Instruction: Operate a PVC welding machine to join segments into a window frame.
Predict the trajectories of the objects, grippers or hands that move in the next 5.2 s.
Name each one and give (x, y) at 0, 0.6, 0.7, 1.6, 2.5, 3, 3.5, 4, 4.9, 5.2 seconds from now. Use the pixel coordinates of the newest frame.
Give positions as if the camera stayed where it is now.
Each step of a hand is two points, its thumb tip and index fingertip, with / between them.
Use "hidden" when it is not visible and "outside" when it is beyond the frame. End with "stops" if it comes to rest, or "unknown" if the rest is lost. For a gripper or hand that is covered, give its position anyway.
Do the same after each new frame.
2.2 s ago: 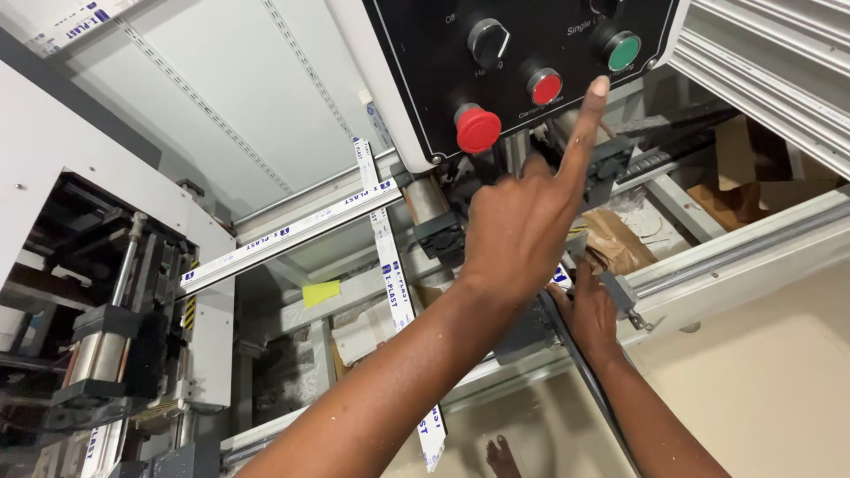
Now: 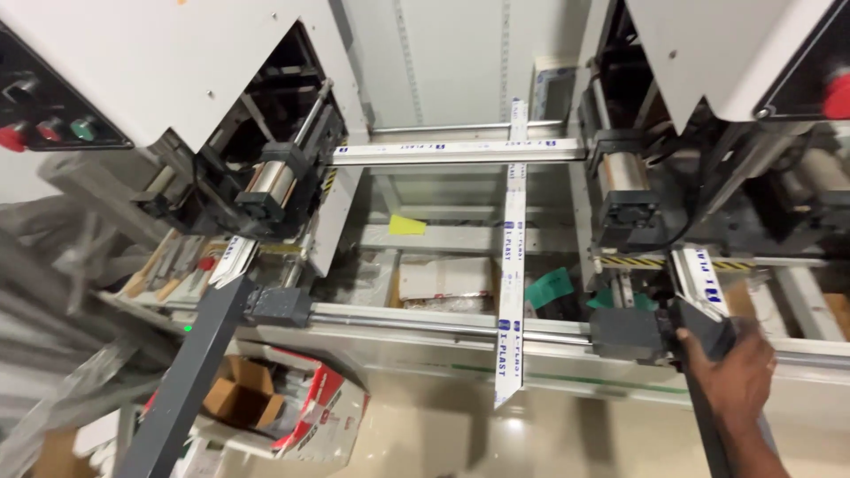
white slotted I-PLAST PVC profile with mitred ends: (514, 246) (514, 246) (514, 246) (512, 256) (509, 352) (507, 421) (546, 466) (426, 390) (431, 338) (434, 339)
right hand: (684, 336)/(743, 339) (681, 443)/(763, 410) (681, 454)/(755, 404) outside/(764, 440) (688, 464)/(766, 407) outside outside (501, 433)/(507, 384) (470, 350)/(490, 321) (473, 353)/(499, 331)

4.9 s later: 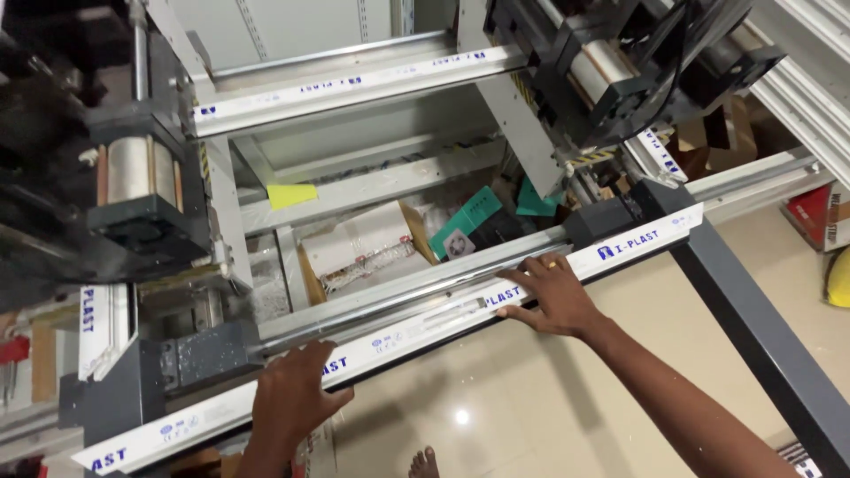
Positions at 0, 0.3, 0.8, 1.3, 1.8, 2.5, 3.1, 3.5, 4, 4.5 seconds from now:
white slotted I-PLAST PVC profile with mitred ends: (445, 320) (445, 318) (453, 322) (467, 315) (475, 315) (466, 321) (472, 316) (483, 317) (485, 321) (466, 326)
left hand: (349, 394)/(333, 344) (348, 392)/(333, 345) (384, 344)/(357, 341) (468, 324)/(469, 308) (464, 321)/(467, 320) (463, 365)/(467, 354) (478, 323)/(483, 316) (492, 321)/(494, 319) (494, 316)/(504, 305) (438, 293)/(435, 276)
right hand: (501, 313)/(499, 271) (502, 314)/(506, 276) (510, 264)/(522, 275) (518, 264)/(525, 268) (520, 265)/(526, 267) (524, 265)/(526, 266) (522, 267)/(526, 268) stops

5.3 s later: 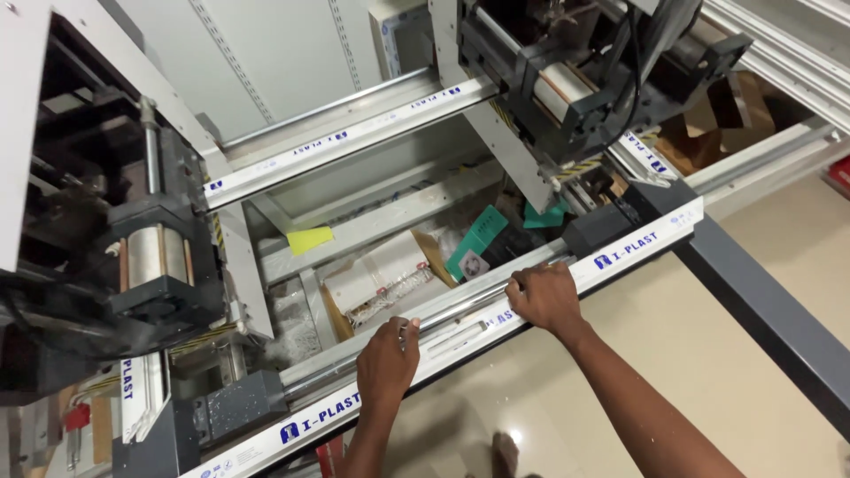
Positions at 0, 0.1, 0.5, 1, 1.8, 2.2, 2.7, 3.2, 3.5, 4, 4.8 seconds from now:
white slotted I-PLAST PVC profile with mitred ends: (457, 337) (457, 337) (450, 340) (444, 344) (440, 343) (439, 341) (438, 344) (441, 342) (442, 343) (446, 340) (448, 339)
left hand: (413, 322)/(404, 327) (411, 322)/(402, 326) (406, 325)/(400, 332) (390, 319)/(383, 327) (389, 321)/(379, 328) (388, 322)/(380, 324) (384, 328)/(377, 331) (384, 330)/(376, 333) (385, 330)/(381, 338) stops
right hand: (511, 283)/(516, 280) (511, 284)/(515, 281) (502, 286)/(508, 288) (504, 290)/(506, 286) (505, 291)/(507, 288) (502, 291)/(505, 289) (498, 294)/(501, 292) (497, 286)/(498, 280) (499, 286)/(500, 281) (515, 296)/(507, 286) (506, 284)/(508, 281)

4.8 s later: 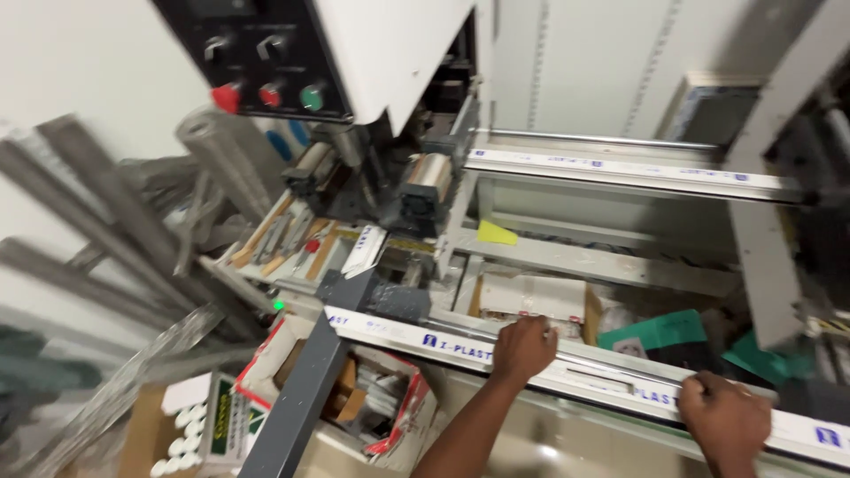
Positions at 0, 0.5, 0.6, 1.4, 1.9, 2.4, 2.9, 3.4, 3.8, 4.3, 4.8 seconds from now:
white slotted I-PLAST PVC profile with mitred ends: (598, 380) (596, 383) (596, 383) (594, 370) (581, 368) (589, 367) stops
left hand: (554, 331)/(545, 333) (559, 334)/(551, 333) (560, 333)/(551, 331) (564, 325)/(549, 329) (552, 323)/(538, 321) (556, 315)/(544, 315) (555, 316)/(543, 317) (555, 315)/(543, 320) stops

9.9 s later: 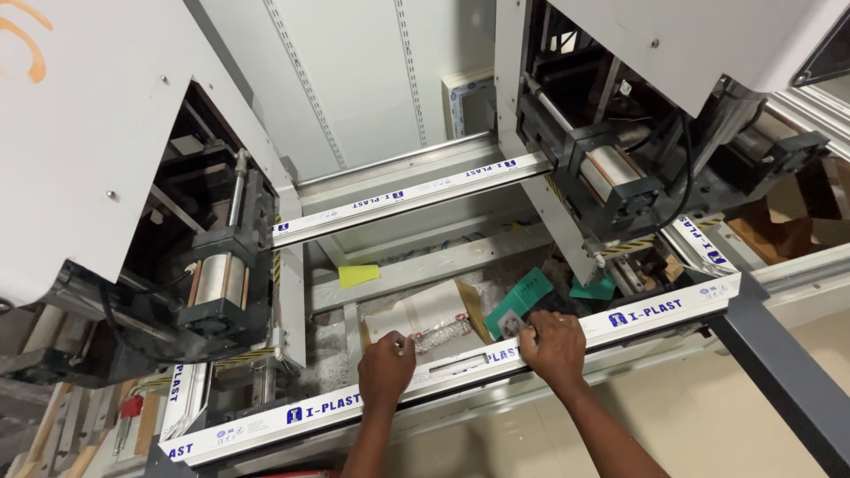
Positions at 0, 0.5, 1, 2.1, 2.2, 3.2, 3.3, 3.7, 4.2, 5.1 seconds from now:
left hand: (412, 337)/(406, 346) (414, 336)/(406, 346) (427, 342)/(418, 345) (422, 344)/(431, 347) (422, 345)/(431, 351) (447, 336)/(455, 339) (449, 337)/(458, 341) (446, 331)/(453, 309) (445, 329)/(450, 308) (487, 363)/(491, 344)

